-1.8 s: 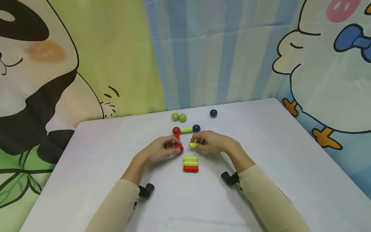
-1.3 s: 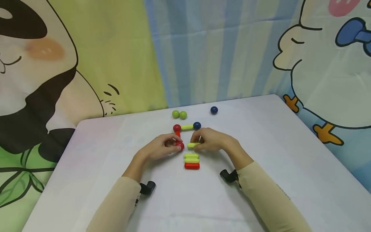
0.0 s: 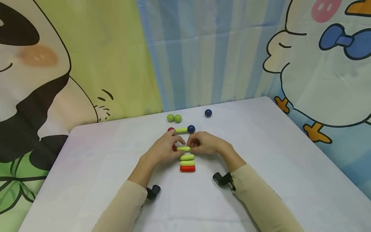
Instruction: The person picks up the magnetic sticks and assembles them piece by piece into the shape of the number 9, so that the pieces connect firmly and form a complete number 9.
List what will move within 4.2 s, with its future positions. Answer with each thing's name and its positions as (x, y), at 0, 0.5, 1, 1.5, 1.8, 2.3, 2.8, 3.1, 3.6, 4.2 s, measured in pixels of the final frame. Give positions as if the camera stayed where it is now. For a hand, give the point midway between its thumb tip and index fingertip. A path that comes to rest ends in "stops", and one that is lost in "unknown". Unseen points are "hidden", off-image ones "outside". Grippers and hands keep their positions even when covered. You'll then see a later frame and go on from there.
yellow-green magnetic stick: (187, 157) (185, 157) (184, 160) (194, 157) (196, 154) (197, 148) (197, 146) (197, 144) (195, 142) (195, 140)
left hand: (183, 151) (182, 150) (182, 149) (182, 148) (183, 138) (183, 131) stops
right hand: (189, 151) (186, 157) (183, 161) (192, 160) (194, 157) (196, 151) (196, 147) (195, 145) (194, 143) (194, 141)

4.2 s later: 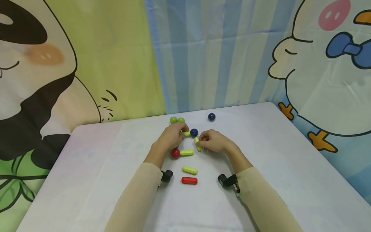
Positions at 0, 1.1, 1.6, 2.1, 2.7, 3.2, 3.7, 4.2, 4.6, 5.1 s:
dark blue magnetic ball: (212, 117) (212, 117) (212, 117) (212, 117) (212, 117) (215, 121) (215, 130) (213, 139) (210, 145) (208, 148)
left hand: (185, 134) (185, 134) (187, 146) (188, 153) (188, 157) (188, 156) stops
right hand: (196, 145) (196, 144) (196, 144) (201, 137) (207, 116) (210, 122) (211, 130) (210, 140) (207, 147) (206, 150)

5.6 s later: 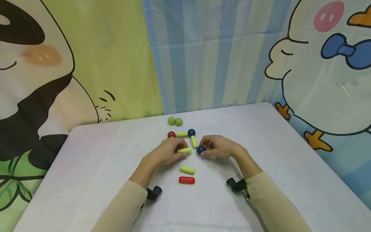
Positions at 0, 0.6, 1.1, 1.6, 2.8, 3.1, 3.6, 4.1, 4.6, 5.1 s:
left hand: (186, 154) (185, 154) (185, 154) (185, 155) (193, 155) (192, 155) (191, 154) (191, 154) (184, 145) (175, 141)
right hand: (199, 152) (197, 152) (194, 153) (195, 142) (192, 141) stops

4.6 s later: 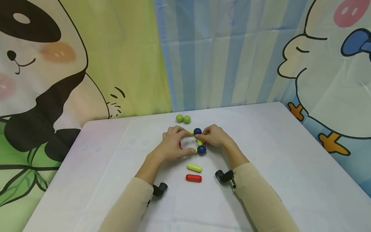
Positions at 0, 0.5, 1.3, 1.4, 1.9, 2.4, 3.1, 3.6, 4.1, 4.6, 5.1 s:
yellow-green magnetic stick: (195, 168) (195, 168) (195, 168) (195, 168) (195, 168) (195, 168) (195, 168) (193, 168) (195, 169) (202, 161) (203, 161)
left hand: (192, 144) (183, 139) (179, 140) stops
right hand: (198, 140) (198, 140) (199, 139) (199, 139) (199, 138) (196, 141) (190, 160) (189, 168) (191, 171) (198, 163) (202, 161)

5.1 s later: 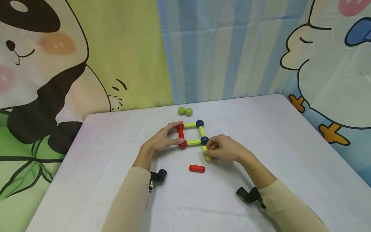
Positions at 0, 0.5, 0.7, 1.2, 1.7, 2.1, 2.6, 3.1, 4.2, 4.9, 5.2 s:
green magnetic ball: (189, 112) (189, 112) (189, 112) (189, 112) (189, 112) (189, 112) (189, 112) (189, 112) (189, 112) (194, 112) (199, 111)
right hand: (205, 153) (207, 154) (207, 152) (207, 152) (206, 152) (209, 143) (206, 123) (197, 113) (187, 113) (189, 114) (194, 110)

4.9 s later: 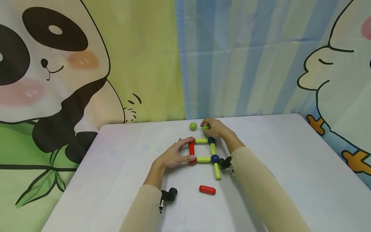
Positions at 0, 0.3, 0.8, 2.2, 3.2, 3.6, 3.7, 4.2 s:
green magnetic ball: (206, 127) (211, 126) (224, 132) (231, 161) (231, 173) (230, 175) (229, 177) (227, 182)
left hand: (193, 149) (194, 149) (195, 148) (211, 160) (217, 162) (217, 164) (217, 165) (216, 168)
right hand: (200, 128) (205, 125) (218, 133) (229, 163) (231, 174) (228, 178) (228, 181) (225, 184)

